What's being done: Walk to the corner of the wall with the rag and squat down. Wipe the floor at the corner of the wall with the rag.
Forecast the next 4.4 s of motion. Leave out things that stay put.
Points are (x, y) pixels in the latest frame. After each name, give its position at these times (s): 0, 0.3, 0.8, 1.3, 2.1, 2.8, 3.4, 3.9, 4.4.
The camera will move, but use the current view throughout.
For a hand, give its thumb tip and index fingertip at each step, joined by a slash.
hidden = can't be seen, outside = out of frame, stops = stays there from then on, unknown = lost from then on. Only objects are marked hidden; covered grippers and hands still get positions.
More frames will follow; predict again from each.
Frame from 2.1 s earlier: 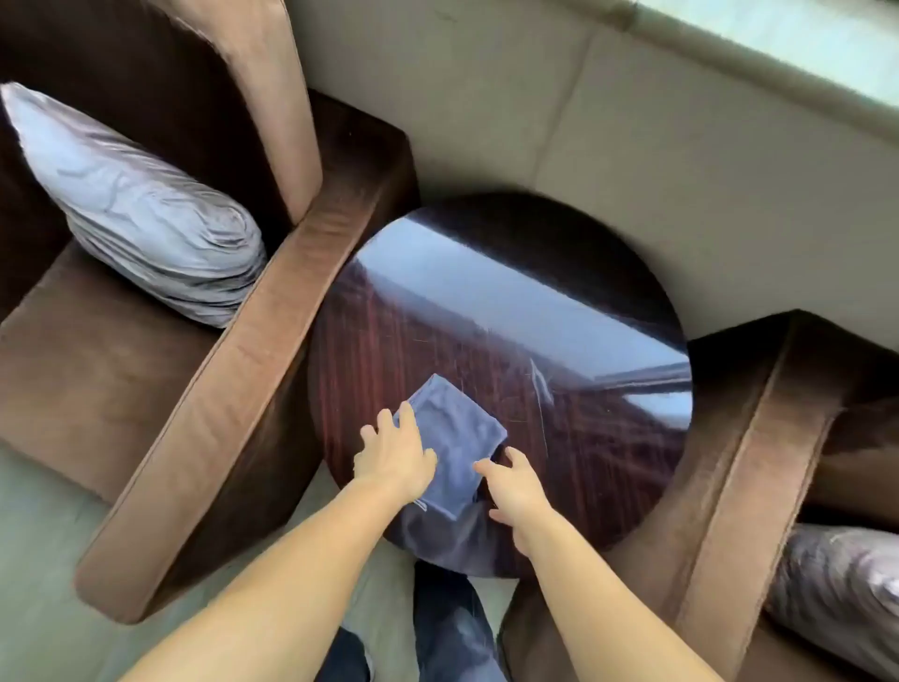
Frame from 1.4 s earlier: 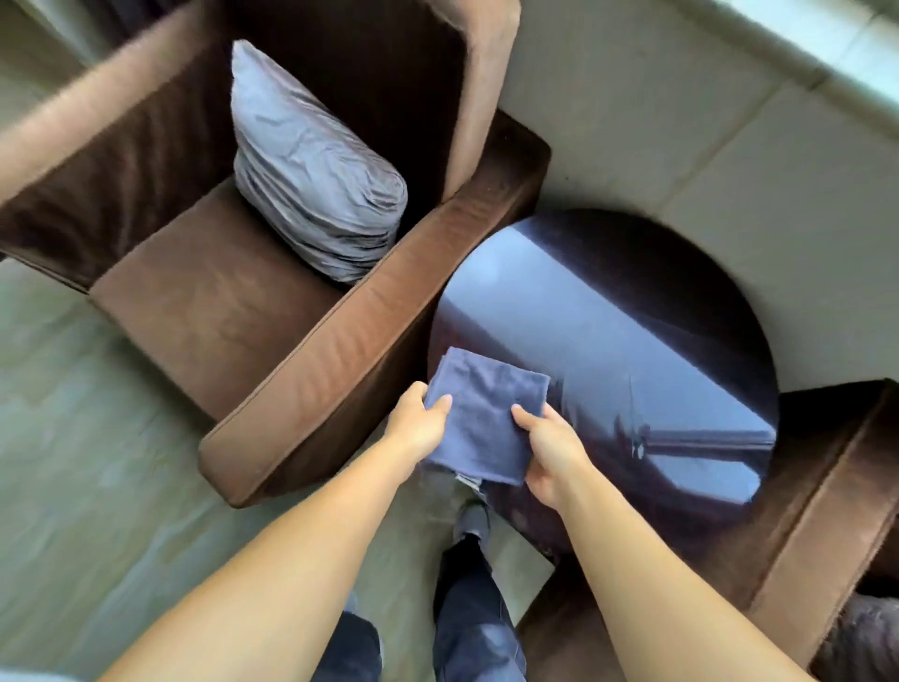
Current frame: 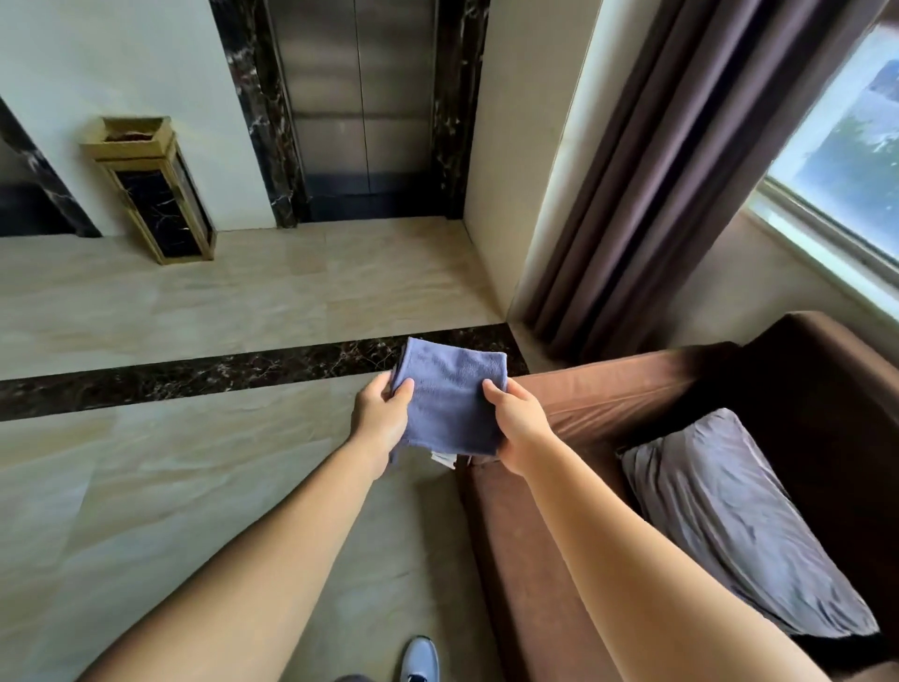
folded blue-purple rag: (448, 398) (435, 311) (455, 239) (487, 218) (480, 241) (478, 299) stops
left hand: (408, 380)/(414, 385) (401, 290)/(403, 305) (437, 222)/(434, 234) (469, 210)/(466, 213) (469, 236)/(468, 240) (472, 297)/(469, 303) (474, 297)/(468, 300) (454, 281)/(448, 277) (447, 285)/(437, 278)
right hand: (482, 384)/(469, 379) (456, 297)/(449, 294) (472, 239)/(470, 230) (504, 218)/(502, 214) (492, 240)/(490, 239) (478, 305)/(481, 294) (483, 308)/(472, 300) (475, 294)/(474, 287) (470, 300)/(470, 296)

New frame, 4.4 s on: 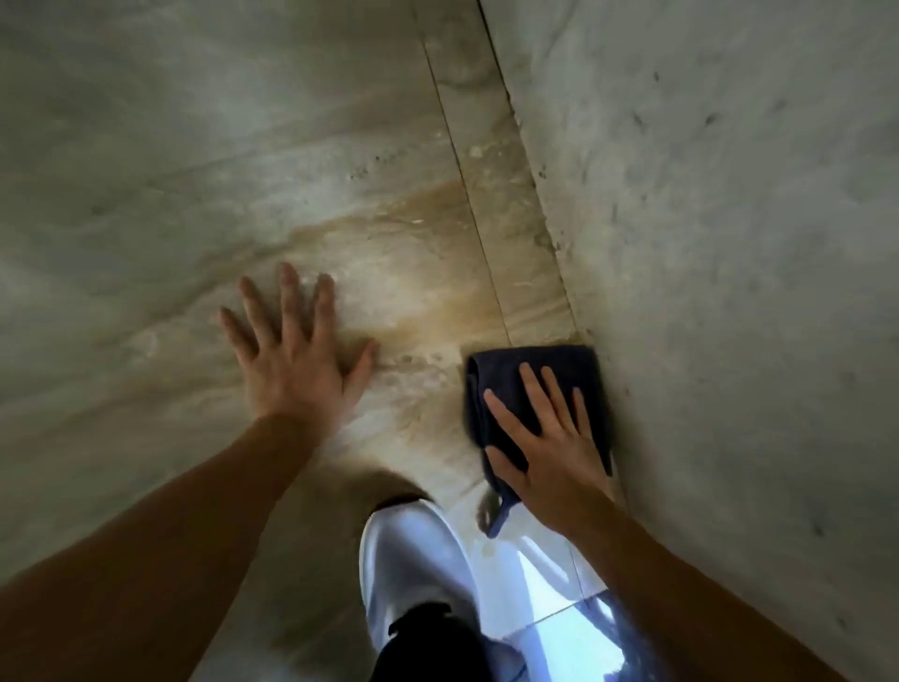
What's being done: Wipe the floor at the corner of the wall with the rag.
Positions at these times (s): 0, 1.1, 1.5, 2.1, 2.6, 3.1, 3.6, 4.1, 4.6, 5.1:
folded blue-purple rag: (538, 419) (527, 435) (482, 237) (533, 399) (479, 168) (481, 169) (469, 128) outside outside outside
left hand: (375, 345)/(323, 284) (377, 351)/(323, 281) (377, 355)/(323, 281) (378, 355)/(326, 282) (376, 346)/(319, 276) (362, 219)/(329, 199) (359, 49)/(311, 3) (358, 53)/(310, 9) (359, 51)/(313, 18) (359, 52)/(315, 27)
right hand: (492, 445)/(491, 394) (468, 462)/(485, 396) (426, 245)/(446, 199) (488, 431)/(493, 373) (437, 195)/(446, 147) (436, 196)/(442, 149) (425, 151)/(430, 111) (391, 9)/outside outside outside

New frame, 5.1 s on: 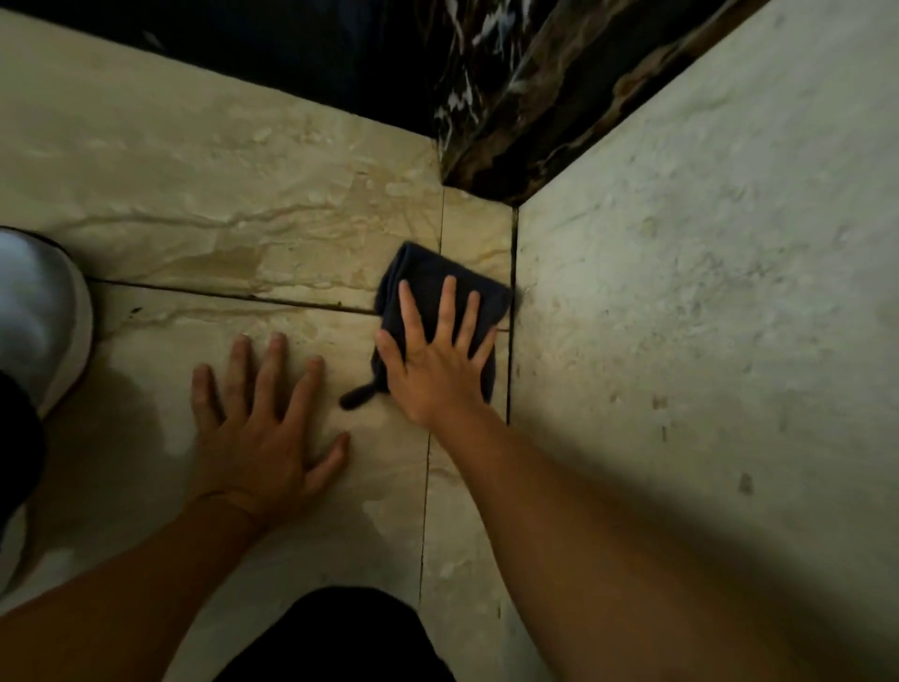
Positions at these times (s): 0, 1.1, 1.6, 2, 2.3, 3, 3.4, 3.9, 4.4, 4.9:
folded blue-purple rag: (440, 323) (364, 278) (366, 159) (353, 18) (358, 56) (361, 86) outside (359, 87) (429, 235) (427, 252)
left hand: (346, 433)/(310, 359) (271, 202)/(229, 139) (287, 118)/(251, 39) (290, 95)/(253, 25) (287, 103)/(251, 33) (287, 97)/(251, 45) (286, 99)/(251, 39) (285, 97)/(245, 33) (403, 216)/(383, 176) (427, 228)/(395, 224)
right hand: (384, 334)/(406, 282) (306, 288)/(322, 231) (314, 172)/(331, 127) (308, 18)/outside (323, 78)/(336, 34) (323, 102)/(336, 59) outside (313, 109)/(323, 61) (398, 247)/(409, 210) (452, 252)/(466, 253)

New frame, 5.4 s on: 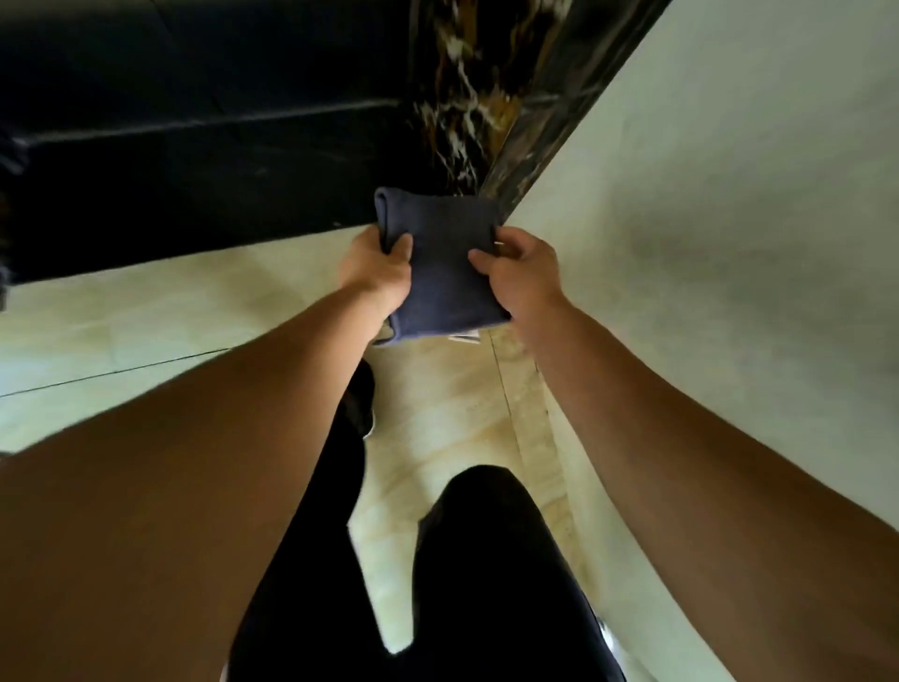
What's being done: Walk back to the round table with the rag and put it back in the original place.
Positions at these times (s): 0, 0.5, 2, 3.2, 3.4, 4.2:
folded blue-purple rag: (440, 264) hidden hidden hidden hidden outside

